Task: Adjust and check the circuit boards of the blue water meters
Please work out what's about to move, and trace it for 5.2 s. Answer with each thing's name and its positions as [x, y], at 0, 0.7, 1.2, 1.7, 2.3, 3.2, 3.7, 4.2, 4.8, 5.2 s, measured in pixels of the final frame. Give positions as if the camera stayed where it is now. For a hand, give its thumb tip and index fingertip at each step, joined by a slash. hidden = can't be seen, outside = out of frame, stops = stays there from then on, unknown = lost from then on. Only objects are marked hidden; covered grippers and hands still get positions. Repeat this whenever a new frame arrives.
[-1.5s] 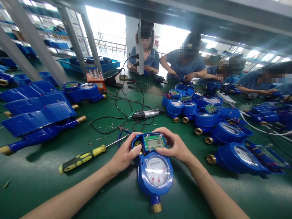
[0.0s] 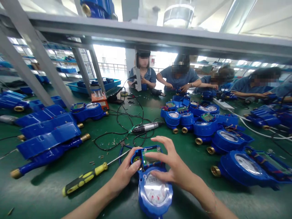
blue water meter: [153, 181] [150, 178] [152, 175] [153, 177] [154, 177] [155, 180] [150, 169] [152, 169] stops
right hand: [152, 174]/[146, 159] [151, 175]/[144, 166] [158, 159]/[152, 155] [151, 168]/[144, 156] [154, 159]/[152, 164] [166, 142]/[164, 145] [166, 155]/[155, 157] [157, 161]/[148, 156] [170, 140]/[165, 141] [161, 147]/[157, 157]

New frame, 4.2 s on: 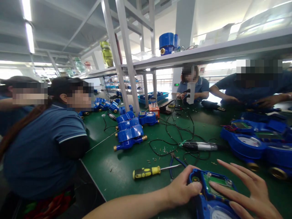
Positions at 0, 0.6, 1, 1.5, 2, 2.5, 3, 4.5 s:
blue water meter: [217, 206] [219, 209] [215, 208] [215, 209] [215, 210] stops
left hand: [204, 189]/[202, 177] [201, 183]/[202, 175] [200, 183]/[201, 174] stops
right hand: [225, 199]/[209, 185] [250, 178]/[236, 176] [228, 182]/[218, 193] [228, 181]/[219, 194] stops

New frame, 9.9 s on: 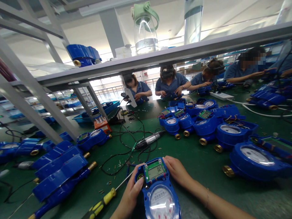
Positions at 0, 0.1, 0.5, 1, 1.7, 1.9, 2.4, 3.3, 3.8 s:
blue water meter: [159, 191] [159, 191] [159, 191] [159, 190] [160, 195] [160, 197] stops

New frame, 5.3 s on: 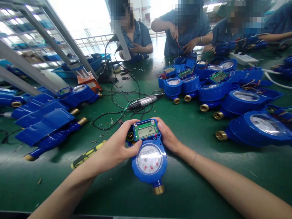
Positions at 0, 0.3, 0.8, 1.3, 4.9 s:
blue water meter: [148, 152] [148, 152] [146, 153] [145, 159] [138, 166]
yellow and black screwdriver: [96, 150] [96, 150] [96, 150] [96, 150] [97, 160]
left hand: [143, 140]/[141, 122] [142, 141]/[141, 121] [134, 143]/[140, 125] [136, 158]/[138, 130] [69, 174]/[94, 158]
right hand: [157, 122]/[148, 122] [157, 124]/[148, 120] [145, 141]/[137, 121] [149, 142]/[135, 134] [131, 149]/[126, 136]

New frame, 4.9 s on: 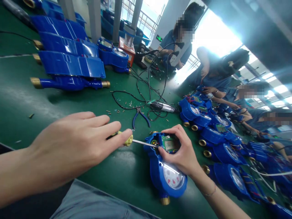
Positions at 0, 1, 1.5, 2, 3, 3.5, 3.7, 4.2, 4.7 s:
blue water meter: [167, 165] [170, 164] [173, 167] [171, 170] [172, 168] [173, 169] [174, 163] [173, 164] [176, 169]
yellow and black screwdriver: [121, 137] hidden hidden hidden [151, 131] [151, 132] [150, 134] [139, 129] [131, 130]
right hand: [160, 147]/[163, 135] [163, 149]/[166, 134] [166, 147]/[169, 136] [165, 148]/[170, 135] [188, 162]/[176, 140] [184, 158]/[172, 136] [184, 152]/[168, 130] [183, 150]/[165, 129] [188, 160]/[177, 137]

